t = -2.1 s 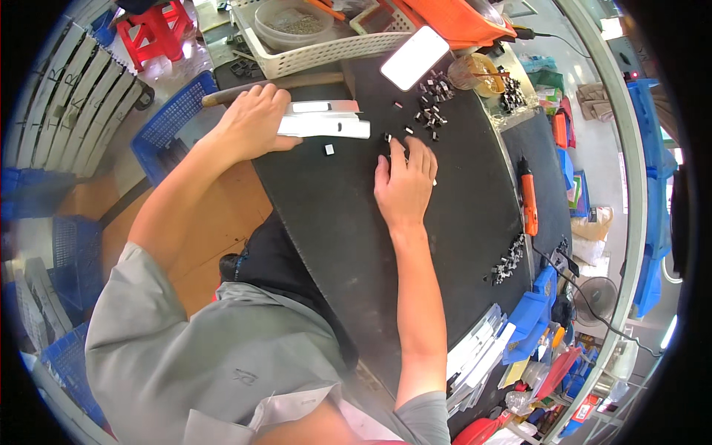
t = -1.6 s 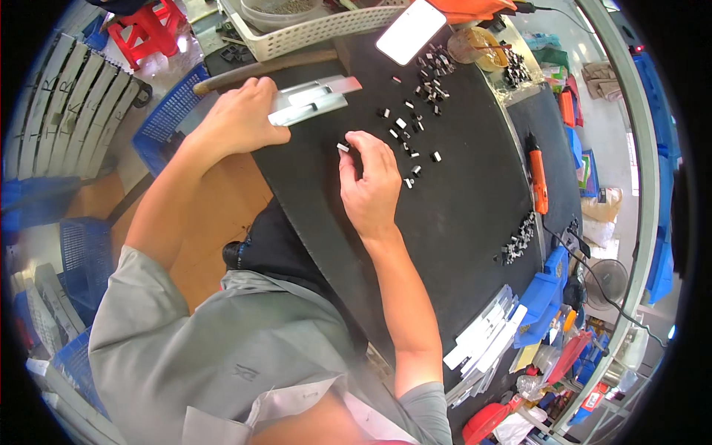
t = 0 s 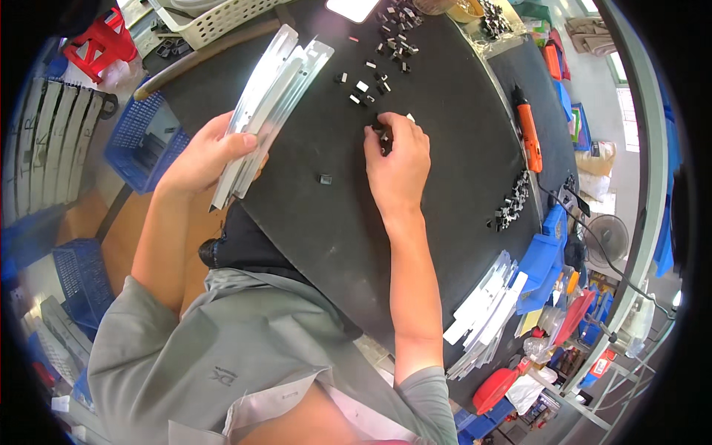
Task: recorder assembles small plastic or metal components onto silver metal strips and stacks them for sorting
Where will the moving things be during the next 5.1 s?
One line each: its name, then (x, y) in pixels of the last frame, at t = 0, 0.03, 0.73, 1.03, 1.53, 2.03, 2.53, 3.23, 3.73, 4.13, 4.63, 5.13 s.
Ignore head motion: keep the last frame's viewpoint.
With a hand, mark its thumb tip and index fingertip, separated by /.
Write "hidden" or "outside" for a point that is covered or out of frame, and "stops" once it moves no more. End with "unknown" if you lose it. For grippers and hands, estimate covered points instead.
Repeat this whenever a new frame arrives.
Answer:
bundle of silver metal strips: (267, 111) (268, 110) (264, 112) (267, 110) (266, 111) (269, 115) (274, 115) (266, 112) (378, 234) (443, 251) (440, 259) (419, 232)
small black and white clip: (384, 138) (381, 137) (417, 155) hidden hidden hidden hidden hidden hidden hidden hidden hidden
left hand: (257, 138)/(272, 129) (256, 138)/(271, 130) (251, 130)/(265, 124) (252, 134)/(266, 125) (247, 139)/(264, 125) (253, 141)/(268, 124) (257, 146)/(273, 123) (251, 136)/(270, 123) (365, 262)/(383, 233) (376, 272)/(412, 236) (345, 154)/(357, 133) (379, 57)/(385, 54)
right hand: (365, 134)/(382, 118) (364, 138)/(381, 123) (434, 150)/(420, 141) (365, 171)/(369, 160) (495, 201)/(508, 197) (406, 132)/(407, 122) (387, 96)/(395, 81) (406, 99)/(425, 97) (364, 236)/(408, 212) (421, 240)/(445, 225) (441, 257)/(448, 228) (420, 227)/(421, 200)

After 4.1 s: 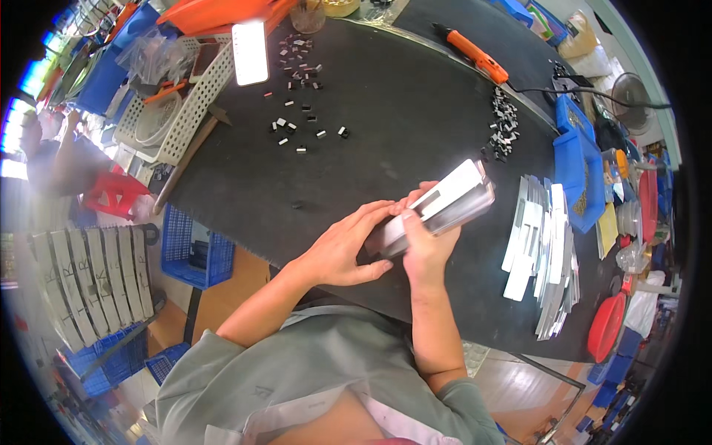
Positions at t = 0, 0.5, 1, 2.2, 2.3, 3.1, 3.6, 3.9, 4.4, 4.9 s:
bundle of silver metal strips: (436, 209) (439, 218) (404, 205) (458, 383) (438, 365) hidden hidden hidden hidden hidden
cluster of small black and white clips: (290, 129) (294, 127) hidden hidden hidden hidden (280, 107) stops
few silver metal strips: hidden hidden hidden hidden hidden (522, 253) (522, 253) (522, 253) (531, 222) (500, 209)
left hand: (386, 260)/(397, 211) (316, 178)/(314, 157) (298, 91)/(301, 86) (434, 288)/(443, 290) (432, 288)/(441, 291) (423, 297)/(435, 300) (441, 319)/(452, 317) (386, 277)/(403, 271) (357, 229)/(364, 223) (349, 230)/(360, 222)
right hand: (405, 210)/(422, 185) (434, 215)/(434, 186) (395, 199)/(389, 177) (467, 383)/(476, 366) (446, 362)/(447, 356) (473, 299)/(469, 288) (452, 346)/(451, 343) (476, 333)/(475, 334) (518, 224)/(537, 226) (496, 233)/(504, 231)

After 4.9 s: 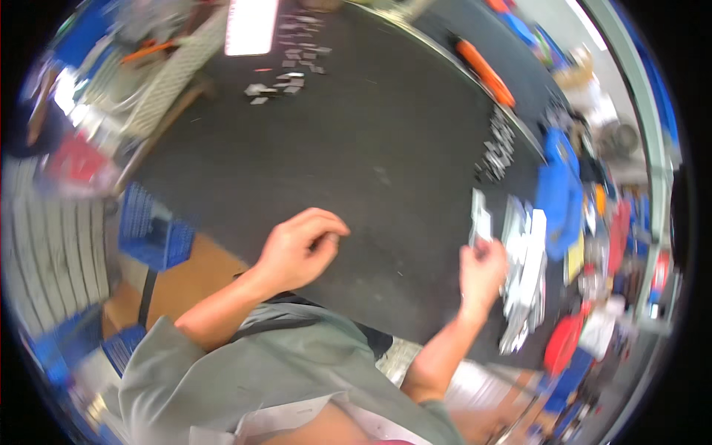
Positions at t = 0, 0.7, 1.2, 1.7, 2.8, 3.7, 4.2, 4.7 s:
few silver metal strips: (479, 228) (406, 289) (387, 271) (373, 250) (380, 227) (402, 171) (396, 168) (396, 168)
silver metal strip: (487, 245) (487, 245) (457, 224) (389, 199) (389, 205) (408, 149) (402, 145) (402, 145)
left hand: (330, 236)/(343, 230) (338, 272)/(365, 244) (349, 258)/(352, 244) (338, 263)/(355, 209) (355, 229)/(355, 169) (363, 164)/(368, 121) stops
right hand: (471, 250)/(480, 249) (358, 278)/(365, 265) (459, 246)/(466, 226) (399, 213)/(401, 195) (401, 254)/(443, 216) (505, 263)/(547, 266) (509, 266)/(552, 271) (515, 270)/(543, 265)

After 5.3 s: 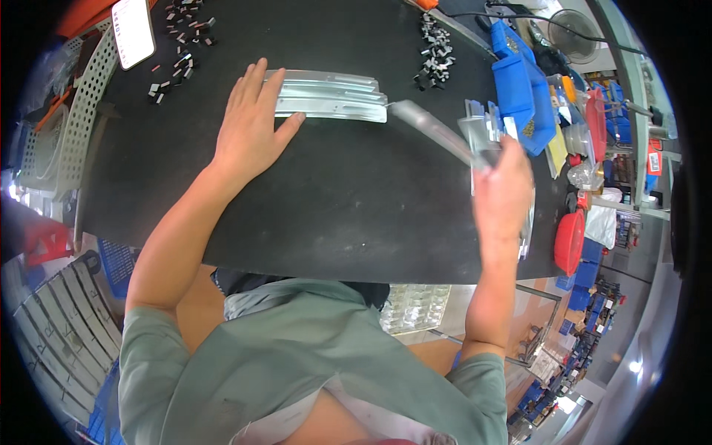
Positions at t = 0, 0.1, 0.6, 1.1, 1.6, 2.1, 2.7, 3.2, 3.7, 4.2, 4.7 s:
handful of silver metal strips: (481, 142) (400, 153) (347, 176) (365, 189) (365, 189) (365, 189) (365, 189) (365, 189) (363, 176) (370, 169) (374, 165)
silver metal strip: (436, 132) (356, 165) (322, 198) (266, 173) (246, 205) (258, 212) (314, 220) (286, 255) (321, 241) stops
silver metal strip: hidden (494, 275) hidden hidden hidden hidden (425, 324) (291, 216) (320, 228) (328, 231) (327, 228)
left hand: (292, 111)/(279, 67) (287, 105)/(274, 64) (271, 200)/(277, 178) (235, 175)/(244, 154) (219, 205)/(225, 185) (227, 212)/(236, 191) (282, 236)/(292, 212) (245, 263)/(250, 239) (290, 246)/(300, 215) (299, 246)/(305, 192) (289, 243)/(301, 192)
right hand: (483, 160)/(500, 141) (422, 162)/(425, 146) (351, 219)/(377, 160) (402, 302)/(409, 296) (368, 261)/(375, 256) (378, 265)/(386, 258) (447, 344)/(456, 326) (396, 264)/(402, 242) (382, 211)/(376, 200) (394, 196)/(402, 167) (398, 160)/(405, 145)

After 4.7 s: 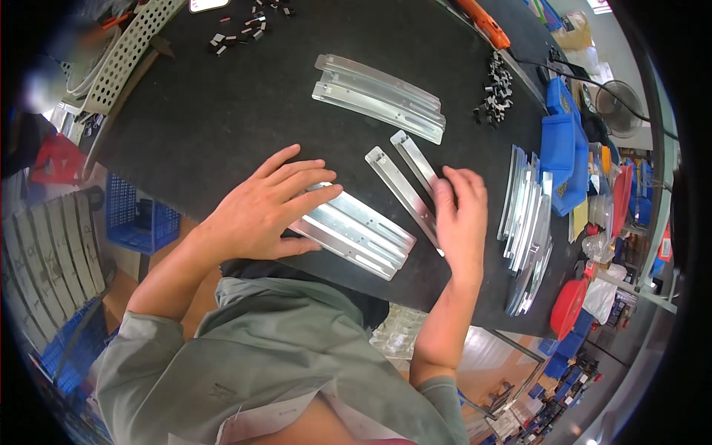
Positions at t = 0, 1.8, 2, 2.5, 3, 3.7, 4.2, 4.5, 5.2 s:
few silver metal strips: (379, 106) (391, 98) (389, 96) (386, 80) (409, 42) (439, 14) (434, 19) stops
silver metal strip: (380, 79) (400, 82) (395, 81) (390, 63) (418, 31) (446, 5) (442, 9) stops
handful of silver metal strips: (414, 184) (372, 138) (360, 144) (360, 114) (383, 68) (423, 28) (423, 36) stops
silver metal strip: (343, 248) (347, 193) (335, 189) (341, 164) (364, 104) (409, 46) (414, 52) stops
silver metal strip: (354, 234) (353, 177) (339, 175) (345, 149) (370, 92) (413, 41) (417, 46) stops
batch of slotted silver metal strips: (527, 217) (527, 217) (527, 217) (527, 217) (527, 217) (527, 217) (530, 210) (528, 203) (515, 193)
left hand: (309, 238)/(339, 189) (375, 106)/(350, 66) (305, 79)/(325, 59) (253, 367)/(225, 316) (341, 190)/(345, 189) (342, 181)/(352, 177) (318, 164)/(329, 162) (315, 161)/(333, 159) (347, 172)/(358, 169)
right hand: (438, 184)/(448, 172) (378, 175)/(433, 111) (346, 207)/(383, 114) (344, 181)/(390, 93) (365, 120)/(413, 52) (407, 66)/(455, 28) (500, 212)/(540, 225) (496, 207)/(535, 216) (497, 207)/(523, 190)

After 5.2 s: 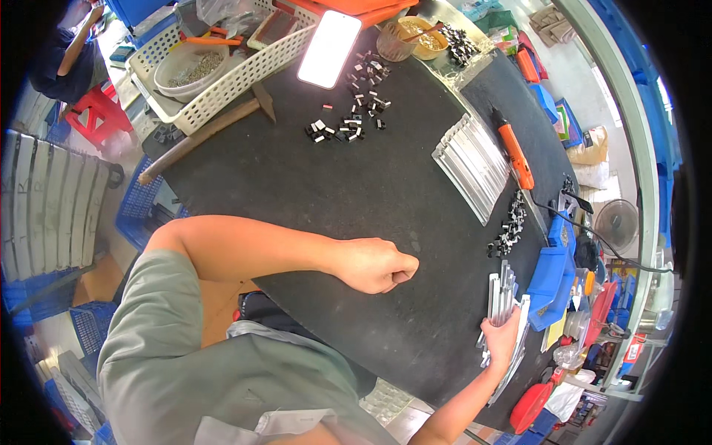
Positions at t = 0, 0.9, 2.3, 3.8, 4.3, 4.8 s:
batch of slotted silver metal strips: (503, 311) (412, 264) (413, 261) (411, 263) (412, 267) (425, 256)
left hand: (385, 277)/(394, 278) (377, 193)/(384, 192) (392, 209)/(396, 211) (394, 208)/(398, 210) (399, 207)/(400, 201) (420, 226)/(420, 200)
right hand: (486, 320)/(510, 309) (404, 301)/(443, 262) (417, 282)/(424, 277) (392, 293)/(397, 294) (391, 311)/(456, 305) (414, 279)/(472, 272)

